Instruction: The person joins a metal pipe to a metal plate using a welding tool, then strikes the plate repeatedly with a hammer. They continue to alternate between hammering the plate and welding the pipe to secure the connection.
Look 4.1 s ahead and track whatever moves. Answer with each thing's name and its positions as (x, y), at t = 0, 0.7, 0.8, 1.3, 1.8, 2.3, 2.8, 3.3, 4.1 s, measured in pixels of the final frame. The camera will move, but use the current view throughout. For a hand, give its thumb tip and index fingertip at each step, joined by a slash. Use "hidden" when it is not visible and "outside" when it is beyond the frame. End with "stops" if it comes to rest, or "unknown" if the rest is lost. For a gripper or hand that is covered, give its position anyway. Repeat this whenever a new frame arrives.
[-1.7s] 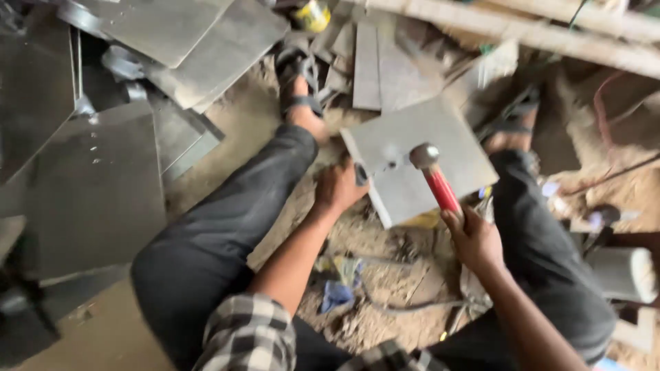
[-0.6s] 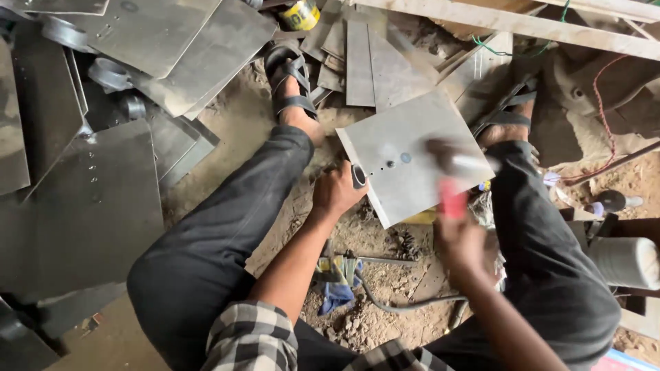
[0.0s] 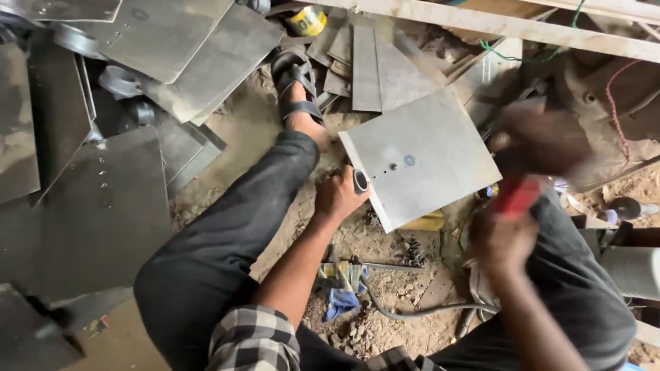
red-handled hammer: (518, 194) (428, 190) (430, 196) (451, 191) (537, 166) (477, 164) (427, 189) (482, 177) (442, 210)
right hand: (479, 210)/(475, 218) (433, 214)/(441, 227) (436, 218)/(438, 229) (447, 217)/(452, 231) (503, 183)/(503, 189) (478, 200)/(482, 203) (427, 215)/(428, 229) (477, 209)/(474, 212) (459, 237)/(465, 231)

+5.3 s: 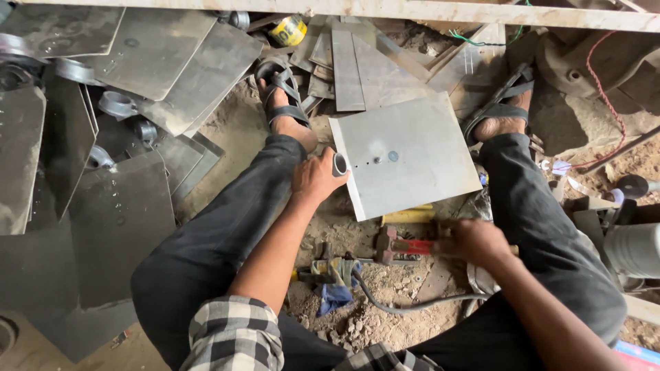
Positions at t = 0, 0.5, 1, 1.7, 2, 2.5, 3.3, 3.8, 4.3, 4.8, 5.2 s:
square metal plate with pipe socket: (404, 156) (400, 153) (390, 163) (396, 156) (399, 156) (396, 153) (396, 153) (396, 153) (396, 153) (405, 150) (407, 151)
red-handled hammer: (425, 247) (436, 244) (436, 244) (436, 244) (436, 244) (425, 243) (444, 204) (454, 158) stops
flat metal chisel: hidden hidden hidden hidden hidden hidden hidden hidden (382, 245) (410, 176) (405, 152)
yellow corded tool with blue rag: (335, 271) (335, 271) (335, 271) (335, 271) (335, 271) (335, 271) (334, 281) (333, 288) (337, 279) (356, 265) (356, 265)
left hand: (348, 170)/(330, 158) (345, 169)/(329, 155) (340, 175)/(323, 161) (349, 179)/(334, 153) (355, 185)/(331, 153) (346, 256)/(330, 255) (341, 274)/(341, 278) (343, 289)/(345, 288) (348, 295)/(349, 283) (361, 163)/(341, 131) (361, 163)/(346, 144)
right hand: (443, 244)/(454, 238) (454, 180)/(473, 161) (457, 186)/(464, 172) (478, 194)/(486, 191) (464, 218)/(464, 213) (434, 251)/(437, 246) (436, 225)/(432, 225) (369, 247)/(343, 249) (391, 241)/(379, 241) (419, 204)/(415, 181) (414, 172)/(407, 152)

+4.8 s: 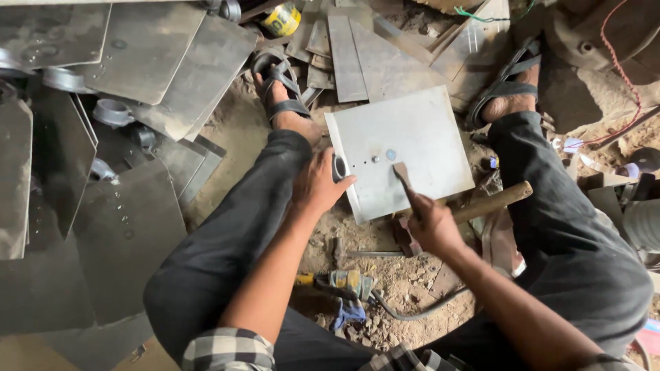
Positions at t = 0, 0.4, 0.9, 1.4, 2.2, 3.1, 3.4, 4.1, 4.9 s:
square metal plate with pipe socket: (400, 153) (403, 154) (407, 153) (408, 152) (417, 155) (419, 148) (408, 150) stops
flat metal chisel: (406, 185) (399, 160) (389, 175) (388, 172) (391, 195) (389, 172) (390, 187) (392, 193) (393, 194)
left hand: (353, 176)/(329, 144) (353, 174)/(335, 156) (353, 179)/(337, 158) (355, 178)/(338, 160) (362, 178)/(347, 158) (369, 170)/(348, 153) stops
right hand: (418, 216)/(412, 190) (411, 180)/(401, 160) (405, 190)/(393, 175) (394, 190)/(387, 169) (398, 210)/(393, 193) (395, 183)/(382, 163) (391, 208)/(381, 178) (395, 216)/(388, 183) (397, 217)/(391, 187)

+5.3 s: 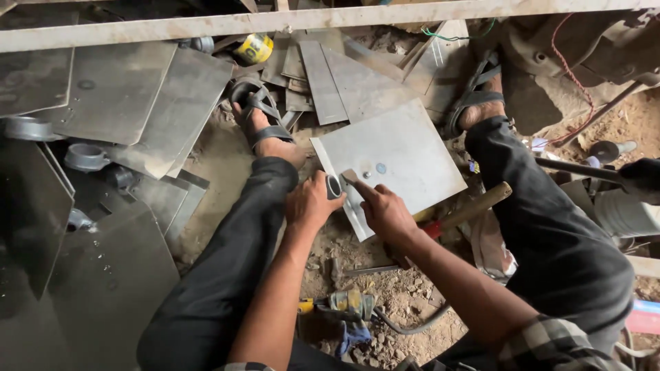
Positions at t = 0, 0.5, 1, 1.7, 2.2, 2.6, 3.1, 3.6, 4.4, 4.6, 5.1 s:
flat metal chisel: (360, 185) (365, 201) (357, 182) (365, 181) (367, 162) (393, 206) (400, 198) (387, 166) (400, 169) (391, 161) (385, 133)
left hand: (346, 195)/(323, 181) (343, 188)/(318, 175) (345, 189)/(322, 175) (346, 190)/(322, 176) (347, 190)/(323, 176) (347, 186)/(325, 173) (349, 185)/(326, 172) (342, 182)/(324, 171) (337, 181)/(323, 167) stops
right hand: (366, 206)/(357, 181) (372, 221)/(362, 195) (365, 201)/(354, 179) (372, 193)/(358, 174) (372, 174)/(363, 157) (395, 217)/(383, 197) (404, 215)/(394, 191) (391, 182)/(386, 166) (406, 184)/(393, 168) (394, 174)/(388, 158) (396, 143)/(380, 131)

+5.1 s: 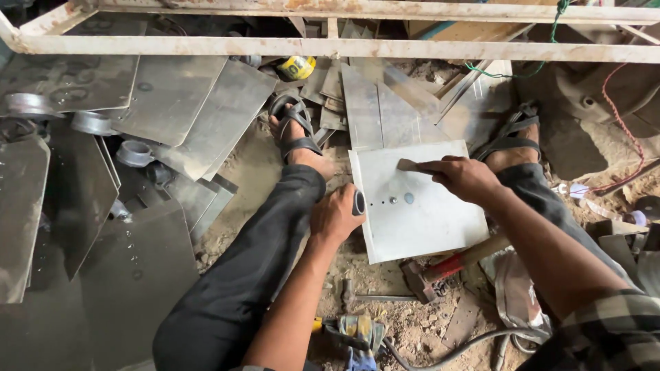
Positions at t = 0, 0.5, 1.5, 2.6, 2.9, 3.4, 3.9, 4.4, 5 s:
flat metal chisel: (421, 167) (424, 163) (398, 257) (419, 341) (421, 339) (431, 333) stops
left hand: (364, 210)/(354, 194) (364, 215)/(353, 196) (362, 213)/(345, 196) (355, 211)/(340, 194) (359, 216)/(337, 181) (366, 221)/(341, 185) (366, 217)/(343, 187) stops
right hand: (431, 178)/(417, 164) (437, 173)/(432, 167) (404, 259)/(379, 231) (425, 335)/(428, 334) (425, 322)/(422, 323) (441, 281)/(446, 278) (423, 282)/(431, 274) (424, 281)/(425, 278) (431, 276)/(427, 272)

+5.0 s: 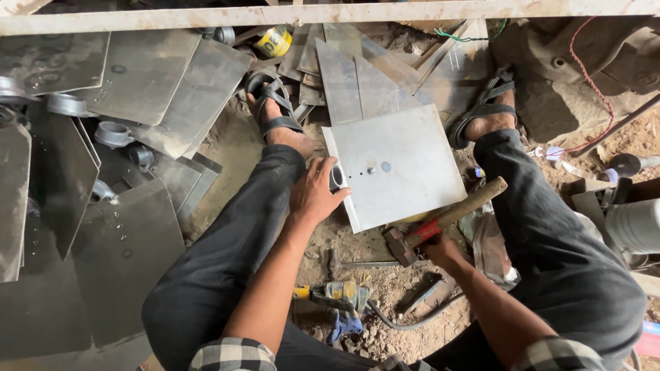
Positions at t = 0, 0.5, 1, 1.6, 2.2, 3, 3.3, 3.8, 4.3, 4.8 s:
square metal plate with pipe socket: (395, 166) (398, 163) (398, 151) (376, 141) (380, 146) (395, 143) (408, 130) (415, 141) (409, 124) (401, 107)
left hand: (348, 192)/(334, 160) (347, 178)/(335, 164) (346, 175)/(333, 165) (346, 184)/(328, 174) (345, 187)/(326, 174) (343, 178)/(326, 180) (344, 193)/(335, 190) (351, 202)/(345, 198) (351, 193)/(352, 191) (353, 189)/(354, 190)
right hand: (421, 245)/(417, 242) (406, 268)/(402, 269) (401, 259)/(398, 258) (385, 244)/(379, 240) (398, 247)/(395, 241) (385, 246)/(373, 241) (384, 218)/(384, 218) (399, 202)/(395, 197) (397, 182)/(395, 178) (394, 167)/(392, 164)

